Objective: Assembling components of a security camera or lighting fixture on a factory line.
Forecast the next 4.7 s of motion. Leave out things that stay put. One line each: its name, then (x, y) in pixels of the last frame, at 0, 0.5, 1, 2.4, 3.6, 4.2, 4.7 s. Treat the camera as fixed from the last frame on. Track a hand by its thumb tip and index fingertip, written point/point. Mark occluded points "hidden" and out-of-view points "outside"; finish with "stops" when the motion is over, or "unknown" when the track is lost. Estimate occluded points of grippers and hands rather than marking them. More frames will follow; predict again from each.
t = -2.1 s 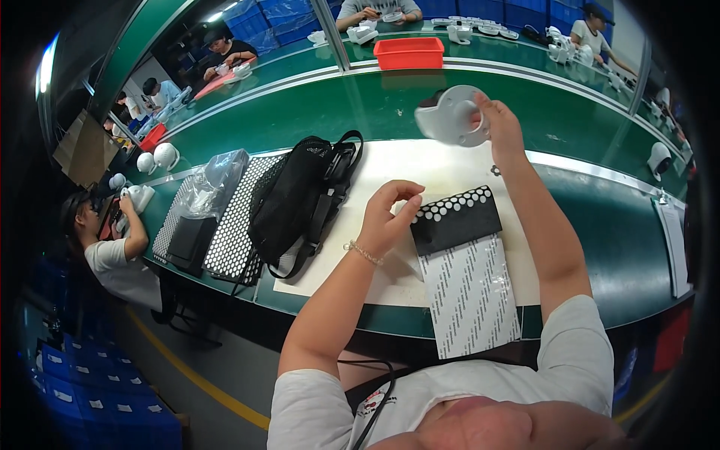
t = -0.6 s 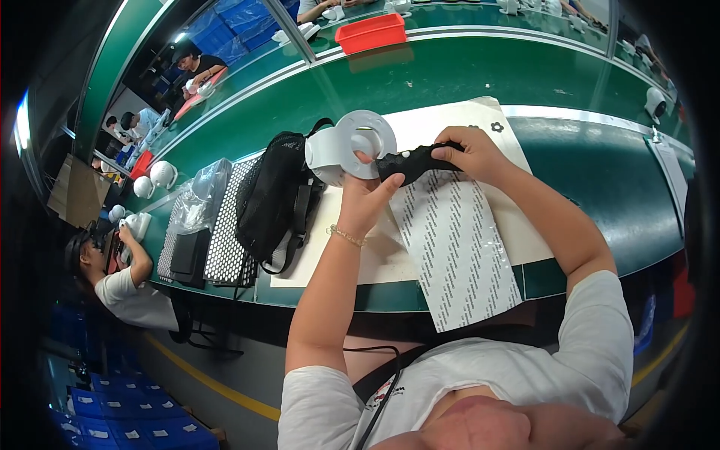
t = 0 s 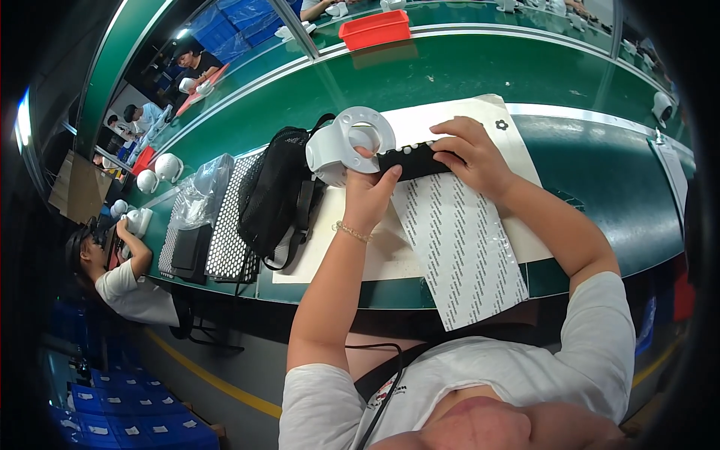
left hand: (398, 167)/(373, 149) (402, 166)/(389, 146) (405, 177)/(379, 145) (412, 189)/(389, 155) (408, 182)/(386, 137) (404, 182)/(383, 137) (402, 182)/(384, 147)
right hand: (443, 157)/(439, 147) (410, 160)/(399, 133) (409, 118)/(411, 69) (391, 118)/(385, 80) (378, 163)/(373, 157) (407, 164)/(373, 149) (462, 158)/(453, 142)

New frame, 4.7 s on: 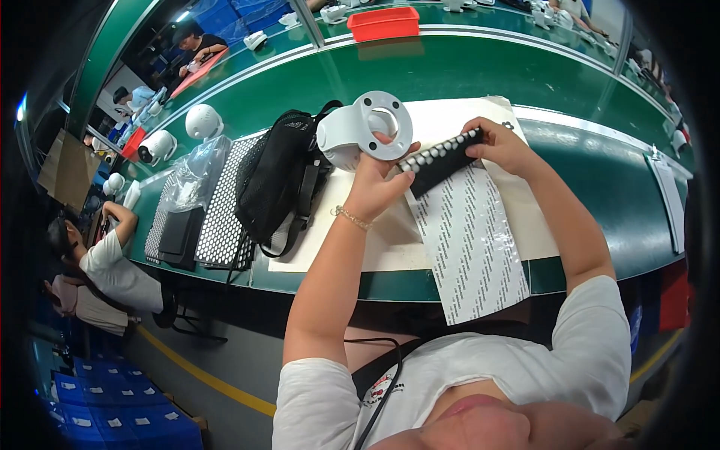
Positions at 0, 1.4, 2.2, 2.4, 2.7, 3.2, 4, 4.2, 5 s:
small white fan with ring base: (362, 130) (359, 129) (354, 133) (353, 130) (360, 126) (526, 110) (529, 72) (545, 75) (600, 92)
left hand: (410, 174)/(394, 137) (405, 166)/(384, 133) (400, 168)/(385, 134) (396, 168)/(381, 130) (387, 172)/(370, 127) (409, 180)/(399, 143) (412, 183)/(422, 175) (405, 182)/(418, 181) (379, 167)/(381, 168)
right hand: (469, 155)/(460, 139) (406, 139)/(403, 137) (409, 156)/(400, 146) (404, 171)/(399, 144) (401, 176)/(395, 130) (413, 127)/(409, 121) (500, 96)/(509, 96) (499, 101)/(507, 97) (474, 120)/(470, 111)

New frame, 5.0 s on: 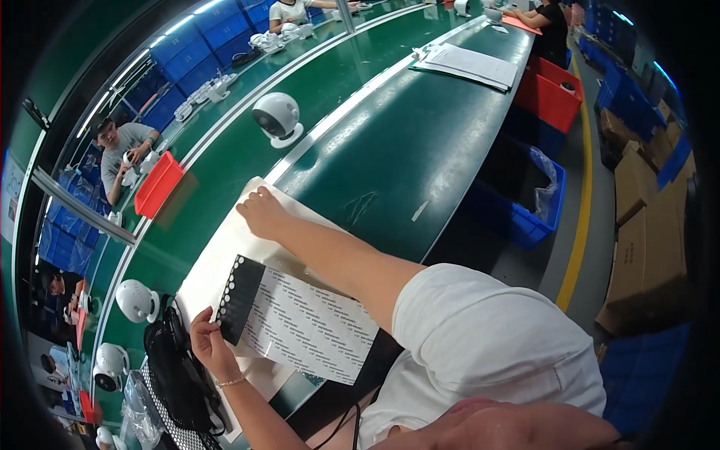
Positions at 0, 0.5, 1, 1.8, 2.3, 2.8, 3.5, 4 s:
left hand: (215, 326)/(215, 327) (215, 323)/(214, 324) (211, 320)/(215, 322) (217, 319)/(215, 317) (220, 321)/(223, 321) (219, 321)/(218, 319) (220, 314)/(219, 306) (226, 311)/(225, 305)
right hand: (252, 216)/(245, 211) (255, 214)/(244, 205) (253, 212)/(245, 199) (245, 218)/(235, 209) (248, 218)/(237, 210) (247, 224)/(235, 217) (242, 241)/(235, 238) (215, 250)/(212, 238)

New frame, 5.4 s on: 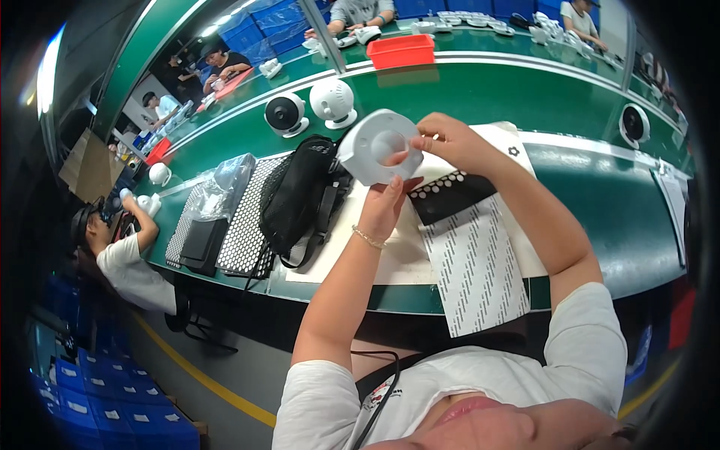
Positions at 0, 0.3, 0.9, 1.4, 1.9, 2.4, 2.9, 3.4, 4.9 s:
small white fan with ring base: (380, 148) (377, 154) (375, 162) (381, 154) (381, 155) (383, 151) (383, 149) stops
left hand: (396, 175)/(400, 147) (418, 188)/(399, 152) (422, 196)/(400, 157) (417, 177)/(392, 149) (416, 175)/(394, 149) (417, 175)/(395, 150) (417, 173)/(397, 149) (419, 175)/(399, 149) (428, 185)/(404, 153)
right hand: (418, 141)/(413, 134) (483, 190)/(474, 153) (470, 171)/(475, 169) (472, 161)/(470, 158) (470, 165)/(468, 159) (471, 165)/(472, 146) (473, 167)/(473, 162) (470, 171)/(468, 149) (455, 175)/(443, 155)

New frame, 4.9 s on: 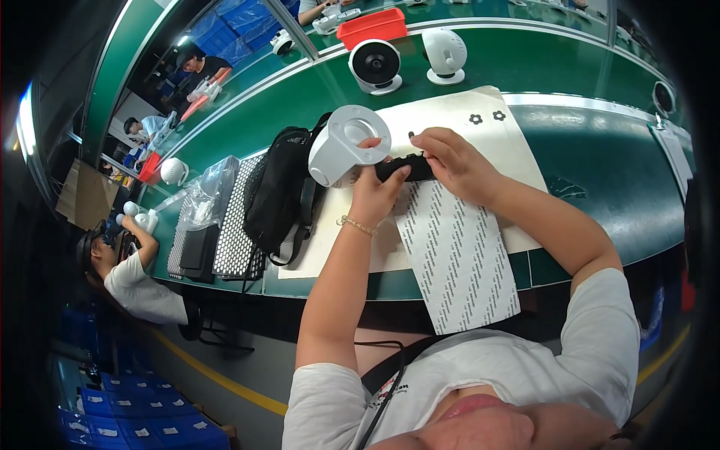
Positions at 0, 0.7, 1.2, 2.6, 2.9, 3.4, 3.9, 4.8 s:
small white fan with ring base: (348, 145) (364, 139) (359, 136) (354, 139) (356, 137) (349, 140) stops
left hand: (408, 171)/(379, 140) (410, 178)/(397, 149) (405, 176)/(389, 148) (401, 175)/(388, 151) (397, 172)/(383, 146) (400, 176)/(387, 149) (397, 171)/(384, 135) (397, 173)/(376, 131)
right hand: (434, 158)/(416, 140) (386, 110)/(383, 56) (390, 108)/(381, 59) (392, 125)/(359, 107) (396, 124)/(369, 83) (383, 135)/(354, 113) (368, 150)/(365, 147) (400, 143)/(367, 136)

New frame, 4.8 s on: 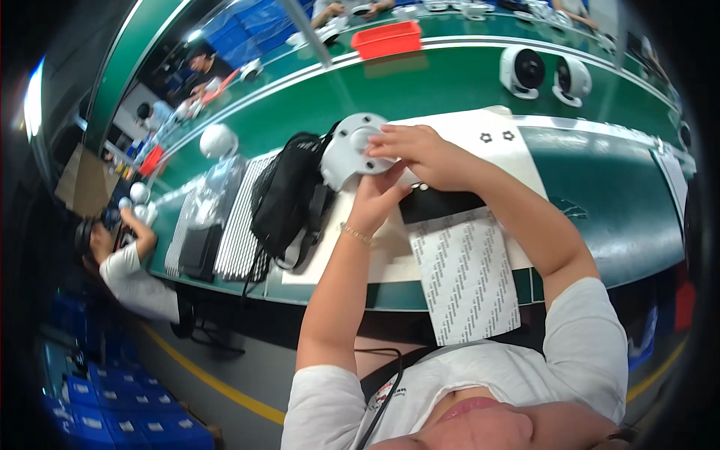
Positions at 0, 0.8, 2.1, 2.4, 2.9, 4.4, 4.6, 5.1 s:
small white fan with ring base: (357, 151) (353, 159) (350, 158) (354, 160) (347, 161) (356, 151) (354, 151) (370, 143)
small white fan with ring base: (571, 80) (582, 80) (605, 133) stops
sheet of black adhesive pads: (461, 259) (440, 245) (457, 251) stops
left hand: (405, 187)/(386, 143) (396, 200)/(367, 165) (401, 195)/(408, 169) (406, 197)/(410, 170) (398, 185)/(373, 145) (400, 191)/(387, 147) (398, 190)/(384, 147) (402, 190)/(410, 159)
right hand: (410, 157)/(379, 147) (562, 100)/(570, 93) (468, 159)/(463, 130) (426, 189)/(422, 173) (420, 174)/(419, 161) (408, 156)/(395, 147) (412, 162)/(394, 146) (404, 136)/(398, 129)

